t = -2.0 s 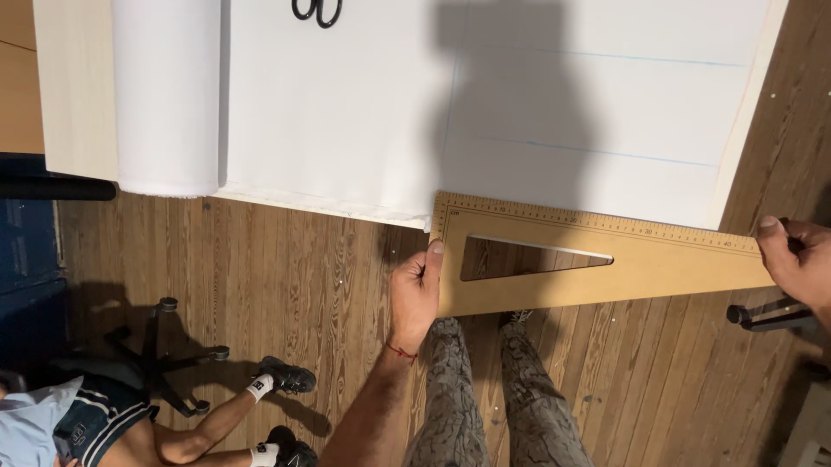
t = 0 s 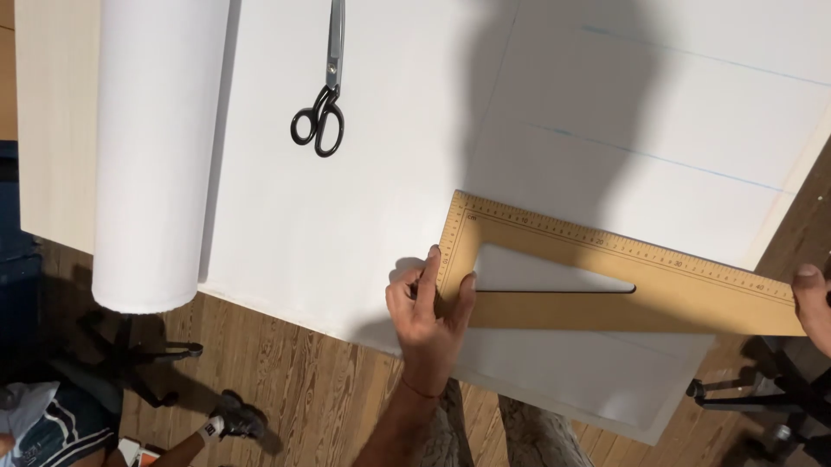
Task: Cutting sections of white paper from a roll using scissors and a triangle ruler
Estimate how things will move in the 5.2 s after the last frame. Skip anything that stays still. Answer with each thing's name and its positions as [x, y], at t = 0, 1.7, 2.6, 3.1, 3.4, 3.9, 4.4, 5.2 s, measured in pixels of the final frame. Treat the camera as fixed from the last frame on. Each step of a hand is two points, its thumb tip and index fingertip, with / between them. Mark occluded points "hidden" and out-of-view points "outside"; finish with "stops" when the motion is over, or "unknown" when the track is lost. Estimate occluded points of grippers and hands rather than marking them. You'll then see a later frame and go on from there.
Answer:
wooden triangle ruler: [636, 288] [670, 284] [702, 276] [657, 316] [738, 160] outside [299, 124] [299, 124]
black-handled scissors: [331, 86] [331, 86] [331, 86] [331, 86] [331, 86] [344, 116] [306, 323] [402, 438]
left hand: [472, 282]/[434, 255] [483, 275]/[450, 249] [474, 256]/[453, 229] [424, 309]/[400, 273] [375, 259]/[307, 224] [337, 151]/[312, 130] [283, 346]/[297, 349] [355, 358]/[358, 351]

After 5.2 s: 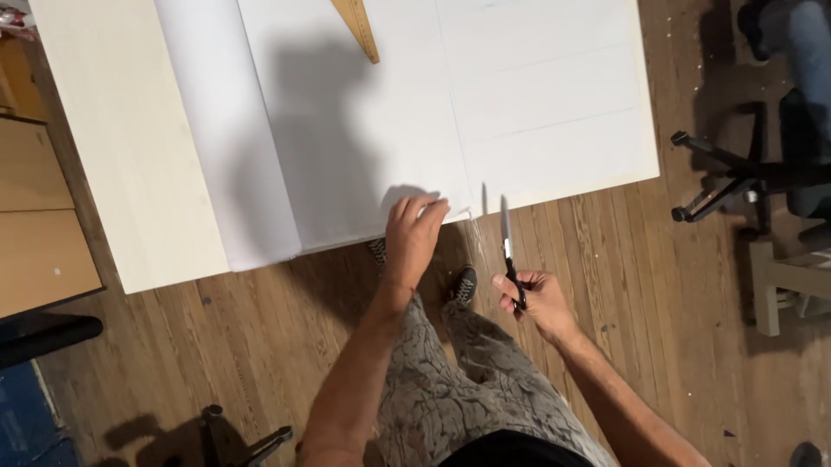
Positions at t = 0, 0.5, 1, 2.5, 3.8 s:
black-handled scissors: [509, 256] [481, 249] [485, 235] [480, 222] [471, 186]
left hand: [450, 210]/[449, 205] [459, 214]/[455, 205] [463, 210]/[459, 203] stops
right hand: [493, 280]/[502, 291] [470, 266]/[481, 290] [470, 260]/[486, 284] [465, 247]/[483, 269] [456, 215]/[472, 237]

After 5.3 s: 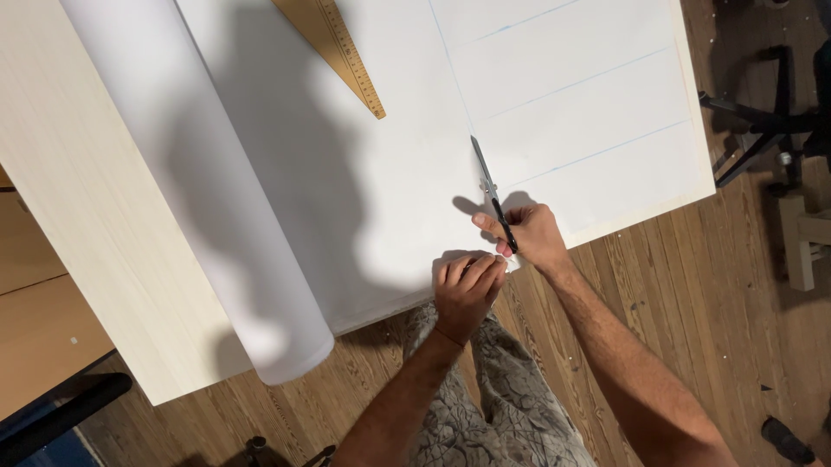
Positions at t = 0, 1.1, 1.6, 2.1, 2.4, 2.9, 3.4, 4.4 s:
black-handled scissors: [492, 193] [517, 213] [819, 273] outside [815, 40] outside outside outside
left hand: [501, 266]/[502, 258] [506, 268]/[502, 258] [577, 272]/[556, 257] [754, 186]/[684, 189] [765, 95]/[676, 129] [729, 108]/[684, 164] [733, 177]/[697, 223] [539, 192]/[502, 218]
right hand: [471, 221]/[495, 241] [497, 244]/[521, 268] [782, 312]/[786, 315] outside [821, 65]/outside outside outside [771, 10]/[778, 31]

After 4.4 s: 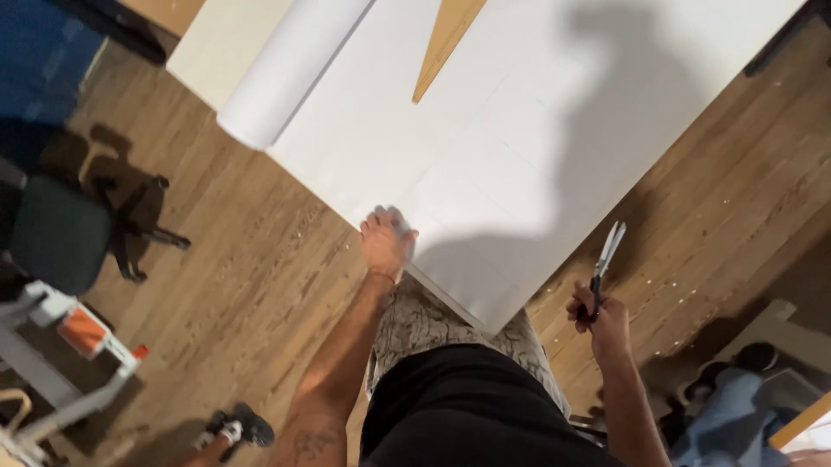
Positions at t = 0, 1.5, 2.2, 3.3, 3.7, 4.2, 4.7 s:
black-handled scissors: [600, 270] [366, 127] [383, 107] [382, 109] [384, 108] [385, 107] [361, 117]
left hand: [420, 233]/[391, 219] [269, 123]/[267, 116] [390, 227]/[393, 221] [394, 233]/[403, 238] [395, 232]/[404, 237] [397, 229]/[403, 234] [399, 228]/[412, 233]
right hand: [576, 281]/[573, 298] [365, 116]/[345, 115] [376, 83]/[356, 85] [385, 83]/[363, 84] [389, 80]/[366, 81] [392, 81]/[369, 82] [356, 102]/[336, 103]

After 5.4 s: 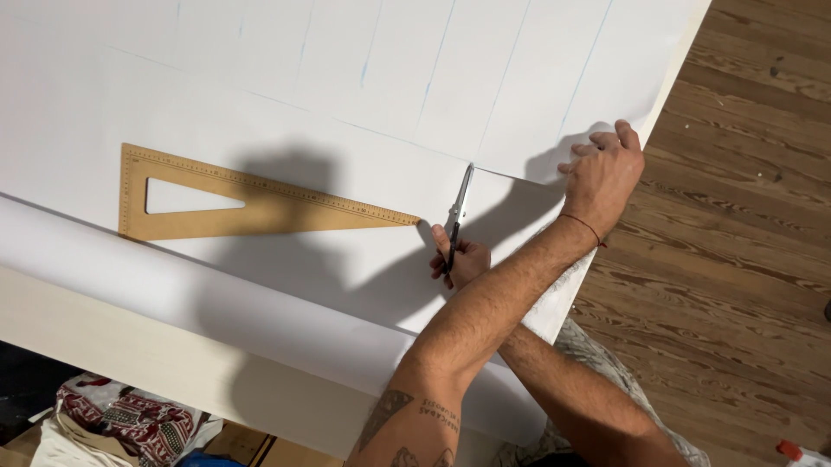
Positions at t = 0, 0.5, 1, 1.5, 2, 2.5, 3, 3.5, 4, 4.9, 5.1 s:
black-handled scissors: [458, 218] [461, 214] [459, 212] [458, 211] [469, 220] [615, 216] [550, 175] [542, 164] stops
left hand: [617, 148]/[617, 126] [615, 151]/[616, 130] [609, 152]/[611, 131] [609, 156]/[611, 135] [617, 151]/[622, 127] [474, 183]/[469, 177] [489, 167]/[471, 142] [487, 165]/[464, 140] [485, 165]/[474, 148] stops
right hand: [432, 230]/[441, 259] [433, 224]/[441, 252] [432, 223]/[439, 251] [433, 216]/[439, 245] [453, 238]/[459, 263] [610, 235]/[637, 258] [555, 182]/[584, 199] [552, 177]/[582, 192] [553, 180]/[581, 191] [555, 187]/[585, 187] [553, 188]/[583, 187]

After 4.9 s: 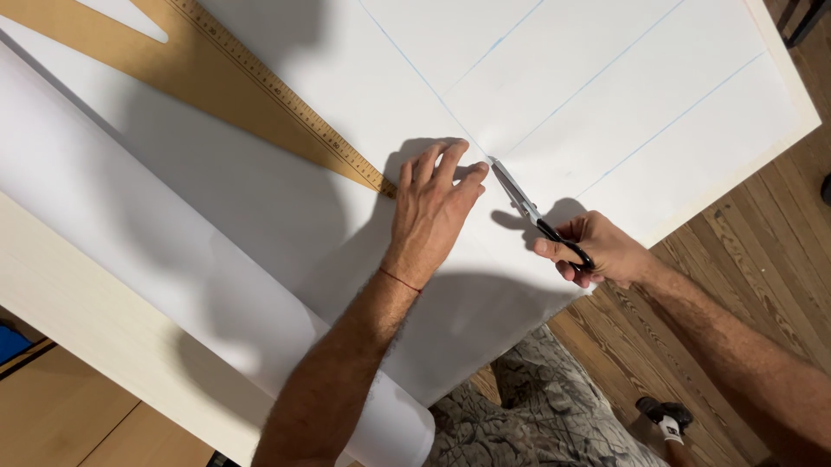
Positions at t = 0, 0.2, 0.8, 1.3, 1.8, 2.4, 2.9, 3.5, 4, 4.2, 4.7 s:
black-handled scissors: [534, 215] [533, 215] [529, 205] [523, 195] [512, 183] [488, 164] [475, 148] [460, 128] [447, 108] [439, 101] [414, 76]
left hand: [481, 188]/[480, 171] [480, 188]/[480, 170] [481, 188]/[477, 171] [482, 189]/[471, 175] [482, 188]/[469, 176] [477, 192]/[465, 181] [472, 195]/[462, 192] [387, 157]/[371, 173] [385, 153]/[365, 157] [386, 154]/[364, 152] [383, 155]/[357, 145]
right hand: [533, 250]/[558, 264] [530, 250]/[557, 264] [522, 246]/[555, 258] [513, 237]/[551, 248] [499, 224]/[537, 236] [478, 205]/[512, 220] [467, 191]/[503, 206] [450, 170]/[491, 185] [433, 149]/[476, 164] [429, 140]/[470, 155] [407, 119]/[442, 131]

